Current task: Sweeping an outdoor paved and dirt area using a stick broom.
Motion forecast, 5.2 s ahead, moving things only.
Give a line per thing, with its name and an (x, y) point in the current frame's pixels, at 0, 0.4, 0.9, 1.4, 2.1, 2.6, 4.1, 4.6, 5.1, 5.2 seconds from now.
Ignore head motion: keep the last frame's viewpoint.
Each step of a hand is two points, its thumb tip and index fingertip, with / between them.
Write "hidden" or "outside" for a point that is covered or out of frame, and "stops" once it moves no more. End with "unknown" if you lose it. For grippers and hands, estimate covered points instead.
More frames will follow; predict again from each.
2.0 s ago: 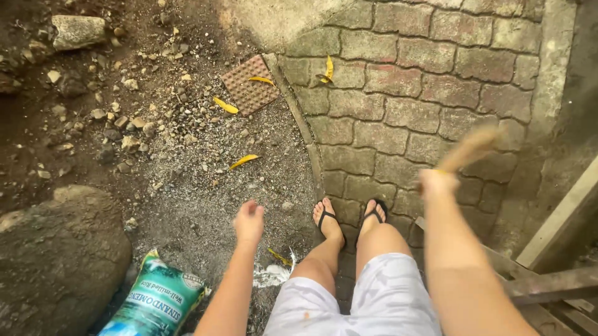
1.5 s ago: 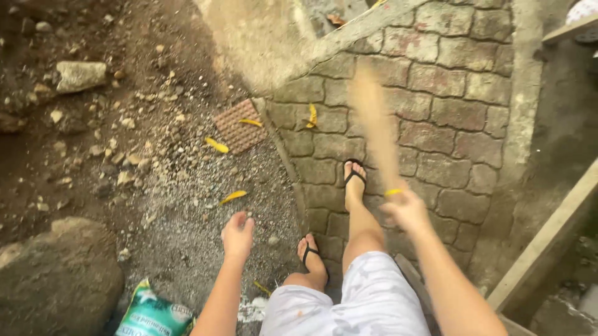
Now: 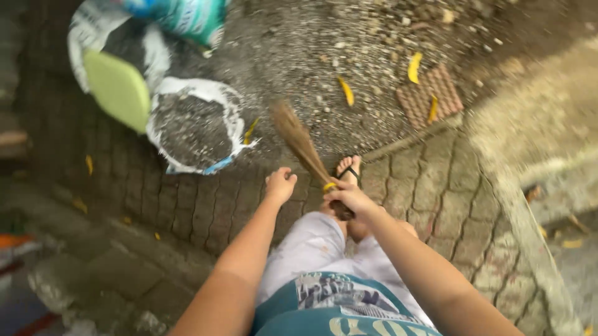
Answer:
stick broom with yellow band: (310, 157) (260, 144) (325, 116) (334, 140) (464, 144) (511, 79) outside outside outside outside
slender yellow leaf: (347, 91) (347, 91) (317, 68) (485, 51) (485, 51) (485, 51) hidden hidden hidden hidden
curved yellow leaf: (250, 131) (257, 117) (290, 79) (385, 87) (530, 58) (530, 58) hidden hidden hidden hidden
left hand: (296, 175)/(290, 169) (263, 214)/(258, 207) (282, 205)/(276, 203) (301, 196)/(295, 189) (329, 156)/(322, 149) (421, 75)/(410, 65) outside outside outside outside
right hand: (329, 195)/(329, 178) (250, 182)/(256, 171) (300, 170)/(321, 142) (317, 184)/(334, 159) (468, 184)/(481, 172) (500, 114)/(503, 109) outside outside outside outside

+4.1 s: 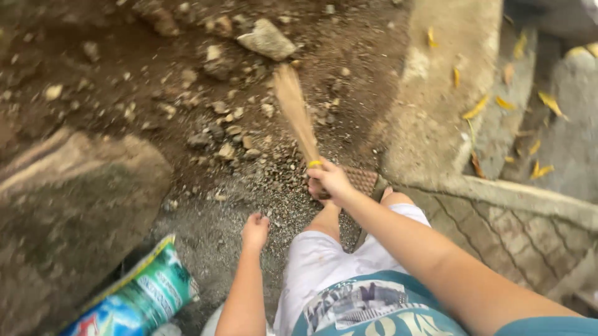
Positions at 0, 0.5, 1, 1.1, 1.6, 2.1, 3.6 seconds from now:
stick broom with yellow band: (302, 131) (489, 121) (567, 122) (571, 144) (524, 45) (568, 65) (499, 303)
left hand: (268, 217)/(261, 214) (343, 157)/(332, 152) (487, 100)/(474, 91) (502, 95)/(488, 86) (490, 47)/(474, 39) outside outside
right hand: (310, 171)/(312, 159) (487, 153)/(482, 147) (566, 158)/(565, 153) (574, 167)/(562, 167) (525, 82)/(521, 75) (559, 81)/(557, 83) (481, 285)/(468, 292)

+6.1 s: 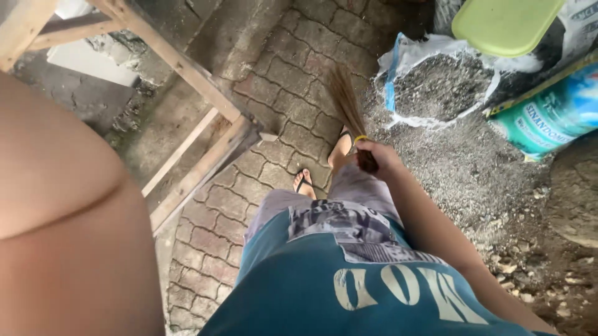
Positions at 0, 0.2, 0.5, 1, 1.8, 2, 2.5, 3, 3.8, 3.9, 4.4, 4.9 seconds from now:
stick broom with yellow band: (351, 117) (351, 99) (369, 67) (393, 31) outside outside outside outside outside outside outside outside
right hand: (359, 142)/(357, 145) (358, 120)/(356, 126) (373, 87)/(370, 94) (387, 49)/(387, 55) outside outside outside outside outside outside outside outside

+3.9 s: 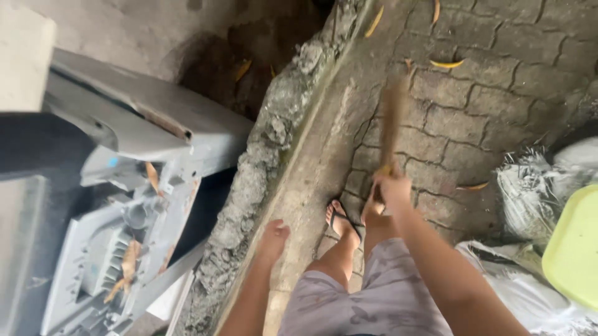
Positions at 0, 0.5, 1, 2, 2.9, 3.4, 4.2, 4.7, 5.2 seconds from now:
stick broom with yellow band: (390, 138) (483, 88) (487, 55) outside outside outside outside outside outside
crescent yellow leaf: (447, 63) (543, 71) hidden hidden hidden hidden hidden hidden hidden
orange-brown leaf: (435, 11) (435, 11) (435, 11) (435, 11) outside hidden hidden hidden hidden
left hand: (288, 226)/(282, 220) (312, 154)/(307, 148) (335, 104)/(332, 99) outside outside outside outside outside outside
right hand: (376, 180)/(378, 179) (433, 120)/(437, 121) (411, 88)/(430, 82) (477, 23)/(475, 26) outside outside outside outside outside

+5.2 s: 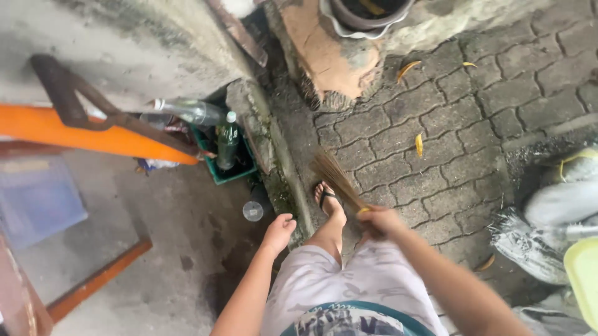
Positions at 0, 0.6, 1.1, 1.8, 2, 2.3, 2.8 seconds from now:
stick broom with yellow band: (346, 189) (376, 183) (546, 85) (572, 17) (501, 14) (471, 10) (558, 4)
long yellow-brown leaf: (371, 7) (371, 7) (371, 7) (371, 7) (371, 7) outside outside
curved orange leaf: (407, 70) (407, 70) (593, 3) outside stops
short golden leaf: (420, 145) (503, 131) stops
left hand: (294, 221)/(290, 215) (340, 169)/(334, 163) (389, 82)/(381, 78) outside outside outside/(372, 3) outside
right hand: (368, 212)/(373, 203) (391, 200)/(388, 194) (491, 129)/(493, 126) (538, 53)/(543, 54) (472, 36)/(474, 38) (448, 28)/(450, 30) (512, 32)/(516, 34)

